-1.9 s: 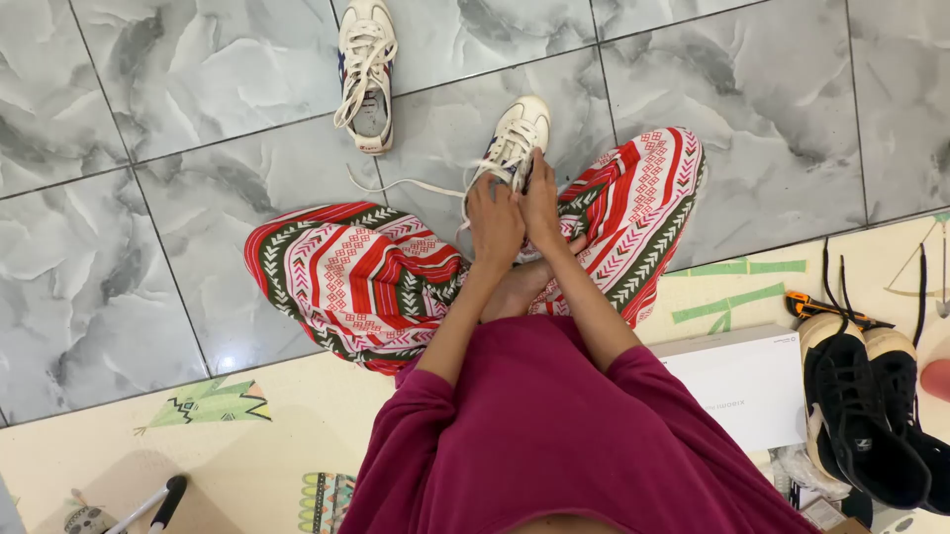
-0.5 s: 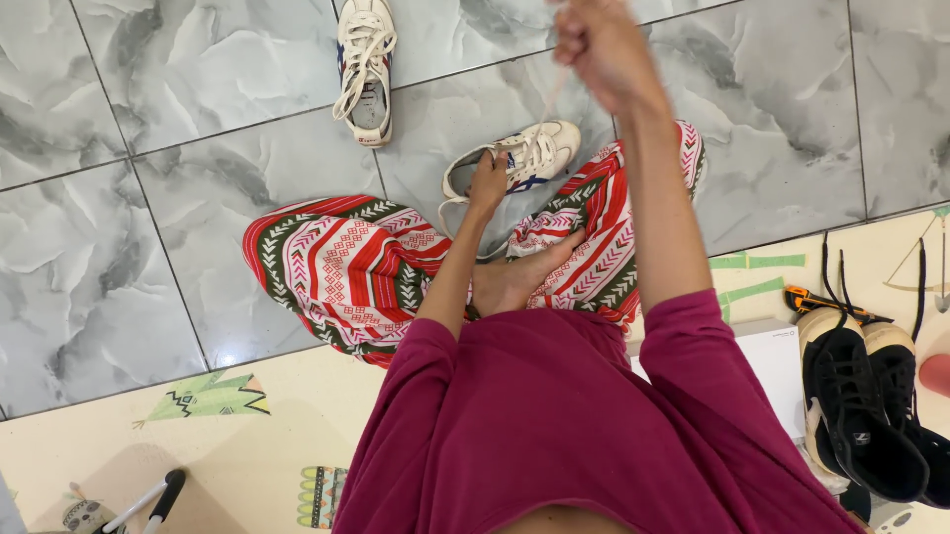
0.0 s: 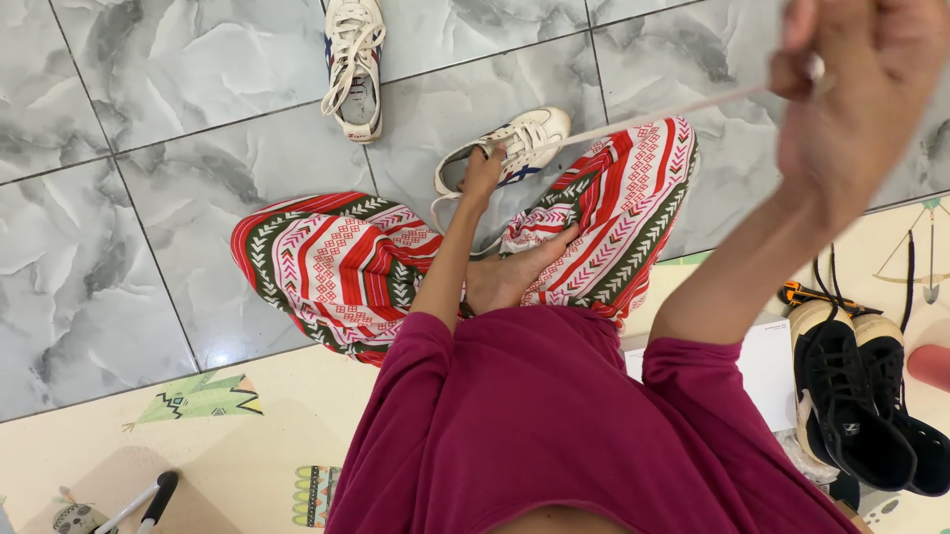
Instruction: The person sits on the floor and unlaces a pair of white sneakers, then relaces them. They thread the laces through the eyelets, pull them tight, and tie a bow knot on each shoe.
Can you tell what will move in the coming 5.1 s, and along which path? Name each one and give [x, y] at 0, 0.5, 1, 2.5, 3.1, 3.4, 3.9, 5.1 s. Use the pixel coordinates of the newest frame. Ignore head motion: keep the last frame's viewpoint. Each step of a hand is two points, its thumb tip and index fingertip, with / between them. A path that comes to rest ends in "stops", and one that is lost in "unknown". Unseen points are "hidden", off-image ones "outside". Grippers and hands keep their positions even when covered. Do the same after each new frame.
white sneaker with blue stripes: [508, 151] [510, 153] [510, 147] [509, 158] [509, 158] [517, 171] stops
white shoelace: [623, 126] [546, 162] [545, 157] [547, 161] [534, 164] [539, 106] [527, 106] [515, 144]
left hand: [502, 148]/[494, 147] [515, 160]/[512, 148] [512, 162]/[500, 146] [507, 156]/[506, 154] [517, 171]/[512, 166] [521, 178]/[521, 172] [519, 168]/[517, 169] [515, 168]/[517, 176]
right hand: outside/[805, 32] [545, 148]/[541, 145] [533, 148]/[535, 145] [526, 153]/[522, 137] [527, 145]/[526, 143] [566, 3]/[567, 9] [537, 61]/[557, 57] [496, 101]/[489, 98]

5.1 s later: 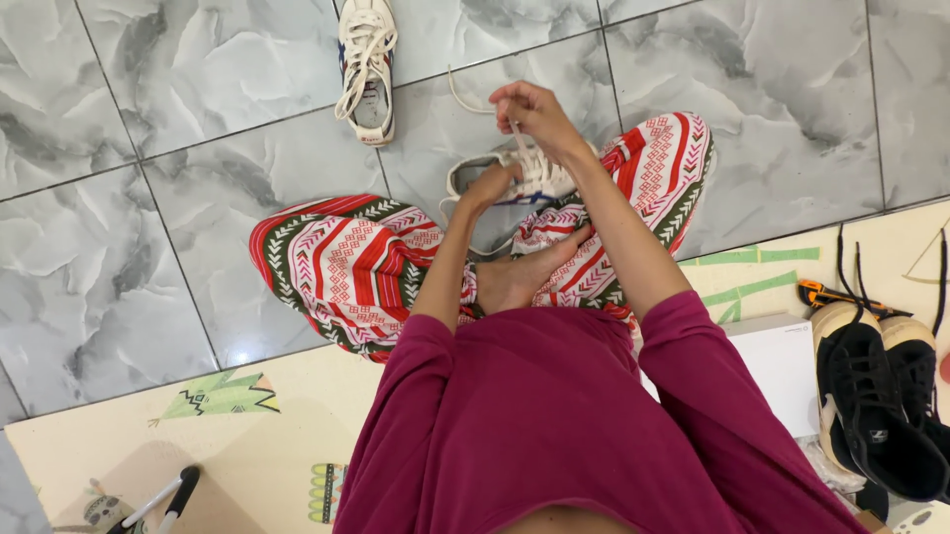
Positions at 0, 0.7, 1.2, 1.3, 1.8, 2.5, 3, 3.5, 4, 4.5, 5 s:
white sneaker with blue stripes: [522, 178] [524, 170] [519, 172] [519, 168] [518, 170] [518, 172] [509, 170] [508, 132] [500, 133] [493, 125] [498, 134]
white shoelace: [521, 145] [531, 138] [539, 131] [539, 131] [522, 151] [524, 151] [510, 150] [443, 148] [490, 139] [480, 122] [498, 121]
left hand: [520, 168]/[524, 177] [526, 174]/[527, 179] [517, 167]/[499, 165] [518, 159]/[496, 152] [517, 158]/[508, 148] [523, 158]/[512, 151] [508, 163]/[507, 157] [336, 196]/[333, 193] [465, 137]/[469, 129] [503, 120]/[498, 109] [510, 122]/[500, 114]

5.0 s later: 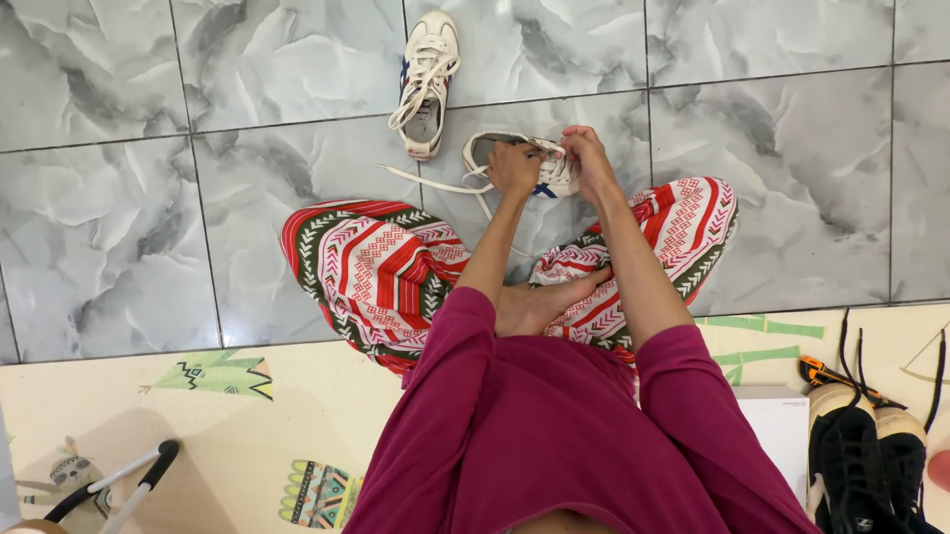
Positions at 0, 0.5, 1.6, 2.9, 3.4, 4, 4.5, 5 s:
white sneaker with blue stripes: [528, 165] [528, 169] [526, 160] [569, 110] [609, 67] [589, 72] [565, 68] [568, 76]
white shoelace: [531, 153] [541, 160] [529, 154] [572, 126] [608, 92] [584, 94] [566, 97] [572, 111]
left hand: [542, 155]/[533, 146] [535, 155]/[530, 151] [515, 174]/[515, 180] [549, 164]/[573, 151] [547, 106]/[595, 93] [529, 102]/[589, 93] [529, 105]/[566, 87] [537, 104]/[574, 93]
right hand: [565, 141]/[566, 129] [565, 142]/[573, 130] [546, 163]/[545, 184] [566, 185]/[558, 184] [595, 146]/[583, 152] [570, 174]/[567, 176] [574, 166]/[594, 164] [547, 191]/[560, 185]

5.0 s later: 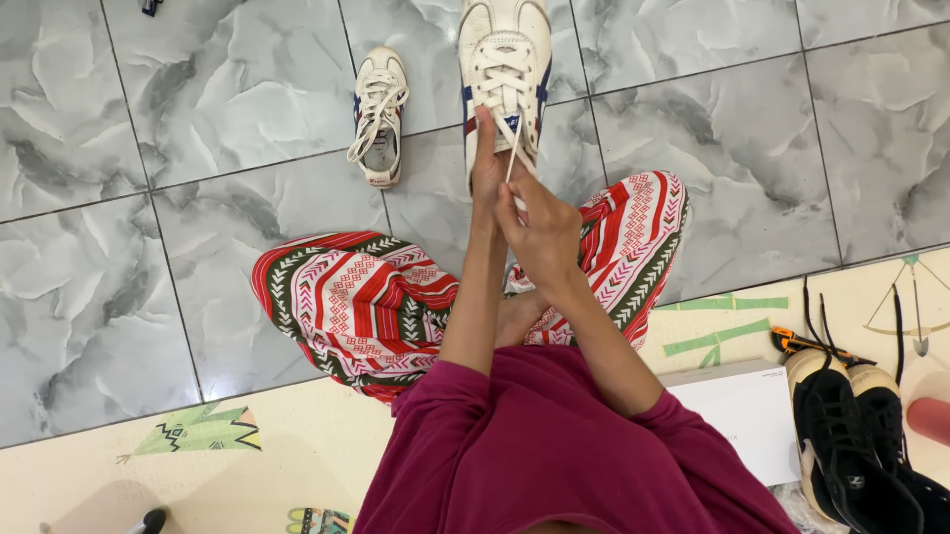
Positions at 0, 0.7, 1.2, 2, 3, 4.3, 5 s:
white sneaker with blue stripes: [505, 83] [543, 96] [547, 94] [537, 102] [488, 146] [504, 176] [497, 176]
white shoelace: [508, 110] [537, 102] [539, 103] [532, 108] [500, 151] [505, 112] [533, 111]
left hand: [480, 111]/[514, 98] [484, 118]/[530, 97] [483, 117]/[533, 101] [481, 129]/[524, 109] [454, 145]/[500, 132] [506, 160]/[501, 159] [485, 103]/[495, 117]
right hand: [499, 188]/[509, 181] [592, 22]/[570, 5] [599, 17]/[571, 20] [588, 27]/[561, 43] [523, 176]/[518, 186] [536, 38]/[521, 63] [676, 74]/[674, 91]

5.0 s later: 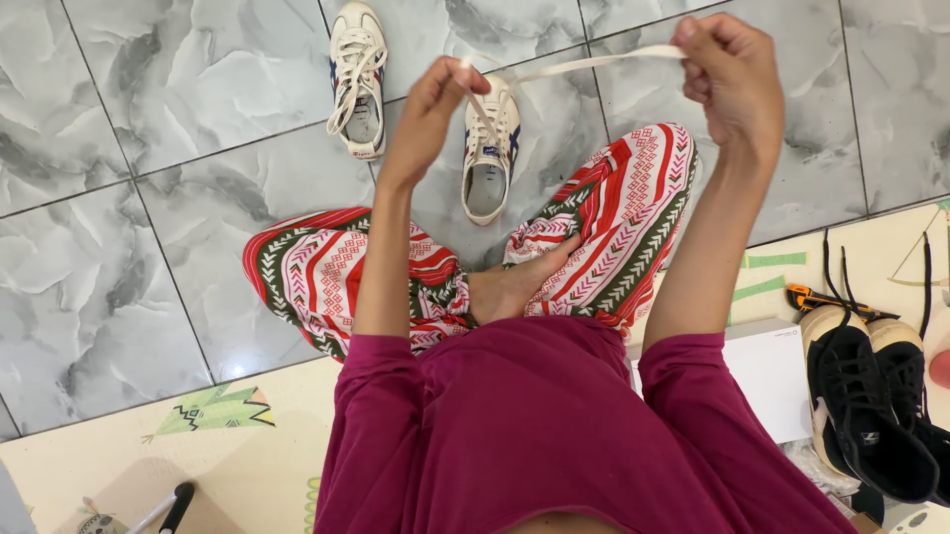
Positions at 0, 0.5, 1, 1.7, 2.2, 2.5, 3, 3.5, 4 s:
white shoelace: [520, 77] [498, 131] [514, 128] [517, 130] [515, 138] [499, 137] [498, 136] stops
left hand: [465, 72]/[478, 87] [298, 80]/[313, 77] [352, 158]/[318, 133] [492, 170]/[492, 144] [504, 165]/[501, 155] [504, 164]/[499, 148] [501, 160]/[502, 143] [493, 149]/[492, 139] [494, 153]/[491, 144]
right hand: [684, 22]/[683, 42] [793, 26]/[783, 30] [785, 34]/[781, 36] [764, 66]/[765, 45] [626, 92]/[645, 51] [516, 145]/[518, 119] [515, 140]/[518, 119] [508, 148]/[512, 130] [507, 138]/[519, 124]

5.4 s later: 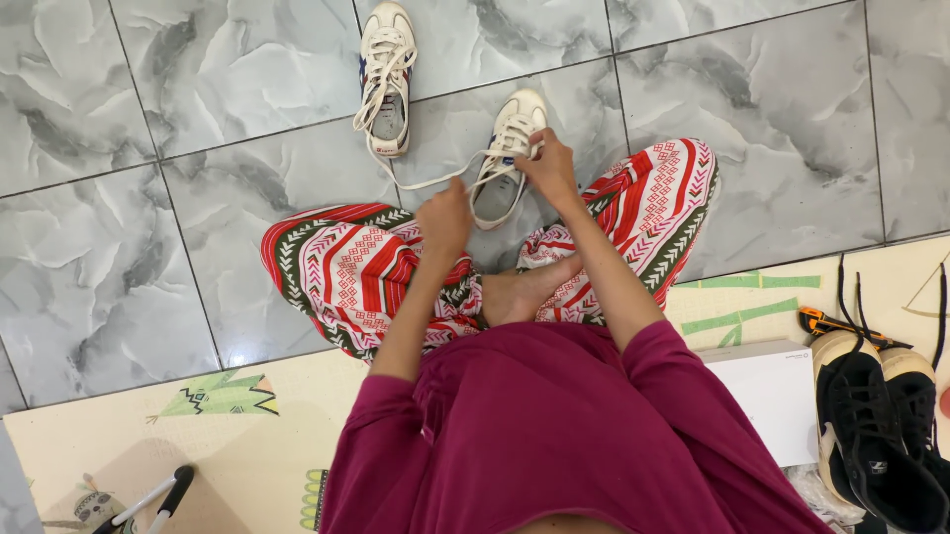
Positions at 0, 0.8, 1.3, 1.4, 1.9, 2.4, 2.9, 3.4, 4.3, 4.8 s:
white sneaker with blue stripes: [508, 156] [516, 150] [520, 145] [520, 143] [527, 145] [526, 146] [514, 156] [508, 155] [517, 160] [508, 151]
white shoelace: [490, 157] [496, 152] [511, 139] [511, 137] [523, 138] [522, 138] [508, 150] [489, 156] [484, 136] [523, 129]
left hand: [465, 194]/[458, 192] [469, 185]/[470, 164] [518, 168]/[525, 153] [523, 162]/[526, 153] [528, 160]/[525, 155] [526, 166]/[529, 156] [504, 179]/[510, 173] [448, 186]/[459, 167] [503, 161]/[495, 147] [484, 147]/[480, 116]
right hand: [518, 158]/[531, 142] [536, 147]/[542, 140] [547, 125]/[550, 113] [549, 124]/[550, 113] [560, 123]/[559, 121] [554, 127]/[558, 136] [546, 132]/[573, 108] [555, 137]/[571, 123] [508, 143]/[517, 132] [554, 103]/[551, 95]

